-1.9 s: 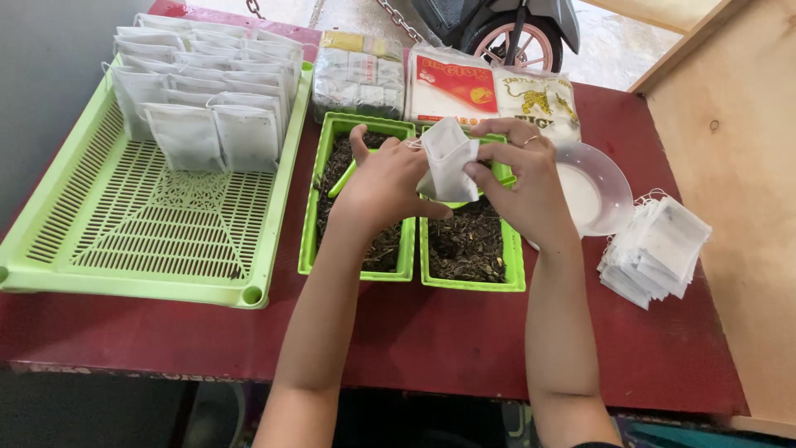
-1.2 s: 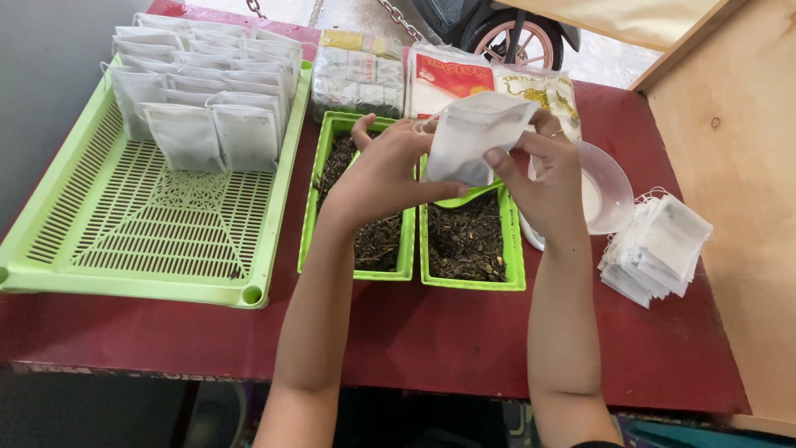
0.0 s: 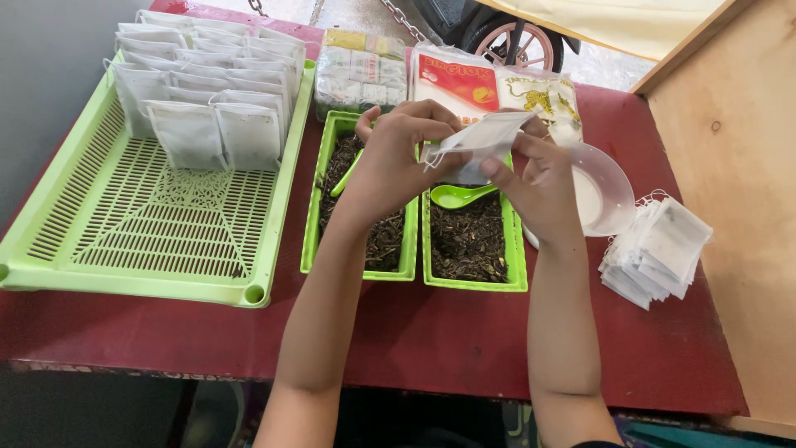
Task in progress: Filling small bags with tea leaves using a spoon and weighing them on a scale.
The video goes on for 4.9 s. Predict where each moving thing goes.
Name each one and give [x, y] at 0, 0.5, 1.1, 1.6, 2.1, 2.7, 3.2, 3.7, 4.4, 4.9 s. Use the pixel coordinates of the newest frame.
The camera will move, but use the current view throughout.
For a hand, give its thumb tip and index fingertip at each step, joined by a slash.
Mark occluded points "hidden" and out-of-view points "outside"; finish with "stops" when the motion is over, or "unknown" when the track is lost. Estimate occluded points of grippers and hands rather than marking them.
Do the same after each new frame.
white drawstring tea bag: [480, 147] [488, 131] [482, 120] [485, 122] [473, 137] [454, 134] [456, 131] [523, 120] [612, 151] [597, 156]
left hand: [473, 158]/[468, 151] [468, 145]/[462, 143] [456, 143]/[449, 144] [456, 139]/[453, 149] [457, 160]/[449, 149] [423, 131]/[425, 130] [428, 122]/[427, 126] [496, 107]/[497, 111] [576, 133]/[582, 144] [575, 143]/[574, 128]
right hand: [485, 158]/[484, 139] [479, 149]/[487, 141] [493, 143]/[490, 140] [504, 140]/[500, 142] [493, 145]/[493, 139] [480, 146]/[485, 138] [487, 130]/[489, 130] [551, 122]/[555, 120] [636, 161]/[635, 161] [623, 166]/[625, 158]

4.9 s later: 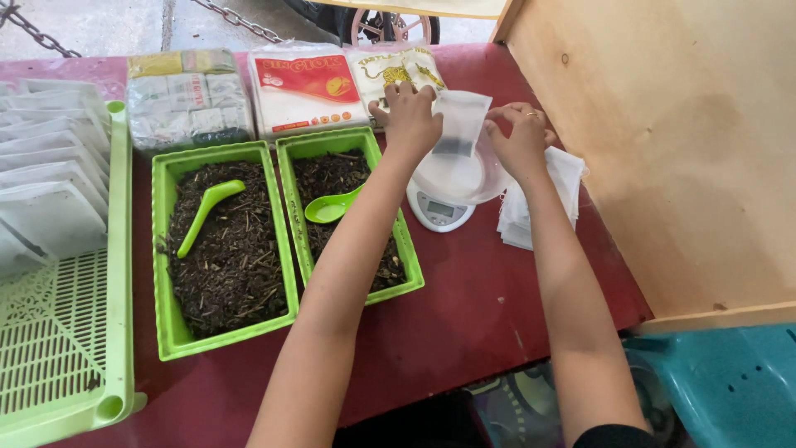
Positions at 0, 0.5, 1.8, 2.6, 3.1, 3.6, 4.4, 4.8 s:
white drawstring tea bag: [460, 123] [457, 122] [466, 124] [363, 109] [105, 158] outside outside outside
left hand: [436, 116]/[432, 101] [410, 106]/[407, 98] [443, 113]/[444, 112] [330, 96]/[328, 96] [63, 147]/[60, 149] outside outside outside
right hand: [487, 126]/[487, 118] [504, 124]/[500, 118] [485, 126]/[487, 126] [389, 104]/[396, 106] [143, 147]/[155, 147] outside outside outside

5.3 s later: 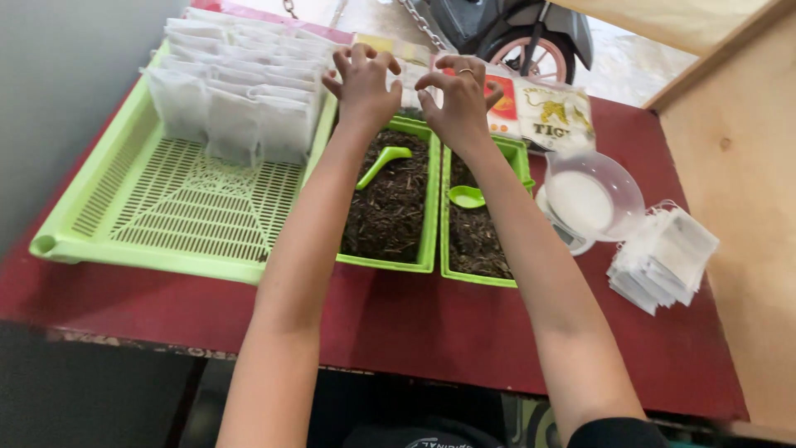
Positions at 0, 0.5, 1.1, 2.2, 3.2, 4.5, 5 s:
white drawstring tea bag: [683, 248] [683, 248] [654, 234] [548, 143] [472, 152] [484, 159] [479, 168]
left hand: [397, 82]/[396, 74] [573, 145]/[573, 140] [659, 237]/[658, 223] [558, 112]/[555, 127] [482, 142]/[482, 138] [481, 137]/[476, 142] [474, 152]/[476, 154]
right hand: [421, 96]/[417, 91] [587, 138]/[581, 136] [675, 234]/[677, 229] [560, 119]/[557, 116] [518, 131]/[516, 106] [540, 124]/[510, 125] [502, 141]/[504, 138]

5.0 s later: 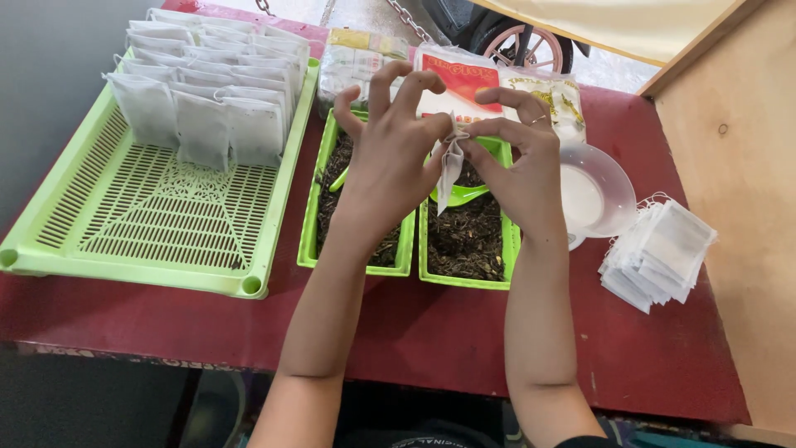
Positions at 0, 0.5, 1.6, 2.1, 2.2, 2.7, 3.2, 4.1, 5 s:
white drawstring tea bag: [449, 164] [457, 162] [453, 143] [454, 155] [455, 157] [483, 142] [489, 121] [475, 148] [453, 163]
left hand: [435, 150]/[436, 151] [482, 169]/[447, 137] [444, 136]/[447, 143] [462, 144]/[452, 144] [460, 143]/[454, 148] [463, 156]/[446, 160] [458, 131]/[455, 139] [441, 144]/[429, 151] [448, 207]/[453, 135]
right hand: [464, 137]/[463, 133] [485, 128]/[482, 127] [477, 141]/[479, 138] [478, 145]/[481, 146] [476, 148]/[483, 144] [521, 133]/[533, 120] [475, 152]/[476, 126] [510, 158]/[514, 127] [488, 167]/[492, 157]

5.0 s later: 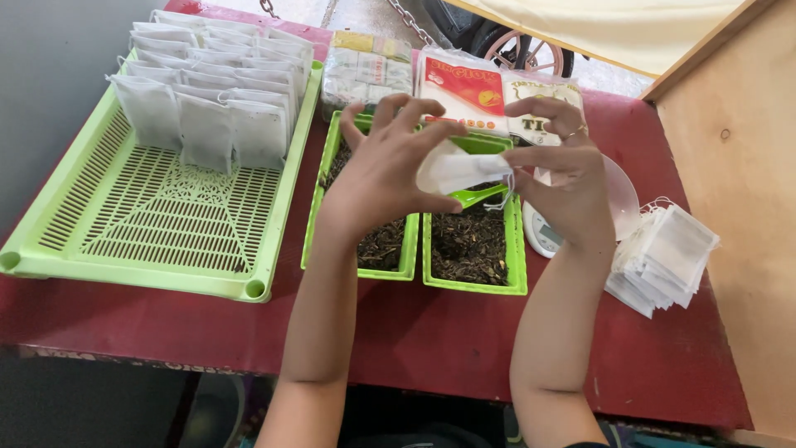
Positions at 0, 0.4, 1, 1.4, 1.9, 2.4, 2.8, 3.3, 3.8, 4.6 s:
white drawstring tea bag: [460, 169] [456, 168] [459, 170] [440, 158] [440, 155] [445, 160] [445, 161] [446, 162] [447, 164] [440, 164]
green plastic spoon: [473, 197] [473, 197] [473, 197] [473, 197] [471, 195] [459, 197] [490, 149] [493, 170] [487, 194] [522, 168]
left hand: [454, 213]/[461, 141] [422, 173]/[437, 155] [423, 174]/[423, 161] [408, 176]/[404, 159] [404, 167]/[402, 158] [405, 166]/[407, 165] [403, 166]/[406, 166] [402, 169]/[406, 168] [404, 169]/[408, 169] [400, 174]/[395, 176]
right hand: [496, 173]/[500, 163] [506, 168]/[493, 144] [495, 157]/[500, 125] [516, 189]/[515, 177] [507, 194]/[509, 188] [477, 182]/[482, 173] [489, 153]/[497, 152] [501, 162]/[508, 160] [494, 184]/[500, 179] [551, 152]/[556, 154]

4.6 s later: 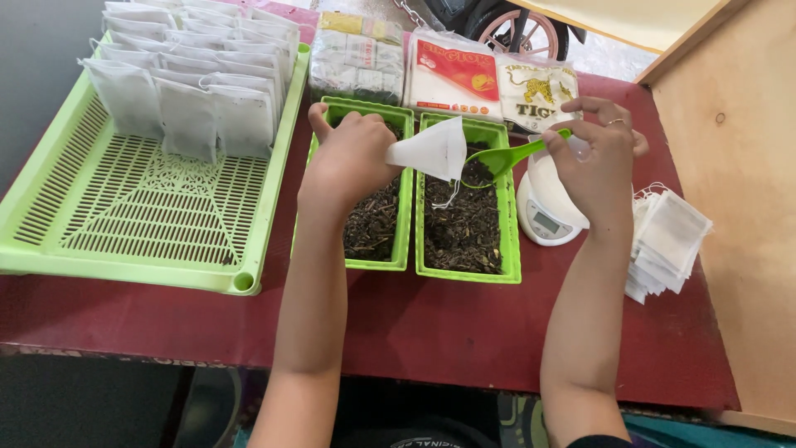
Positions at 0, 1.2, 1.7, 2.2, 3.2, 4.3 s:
white drawstring tea bag: [432, 151] [465, 145] [447, 138] [425, 112] [431, 126] [434, 174]
green plastic spoon: [515, 154] [510, 146] [529, 122] [494, 164] [474, 171] [506, 141]
left hand: [391, 162]/[386, 164] [471, 183]/[458, 150] [460, 162]/[443, 156] [435, 133]/[414, 116] [439, 145]/[419, 129] [442, 189]/[411, 188]
right hand: [545, 137]/[550, 139] [544, 154]/[539, 142] [589, 165]/[582, 143] [516, 151]/[519, 145] [488, 154]/[494, 152] [562, 125]/[551, 129]

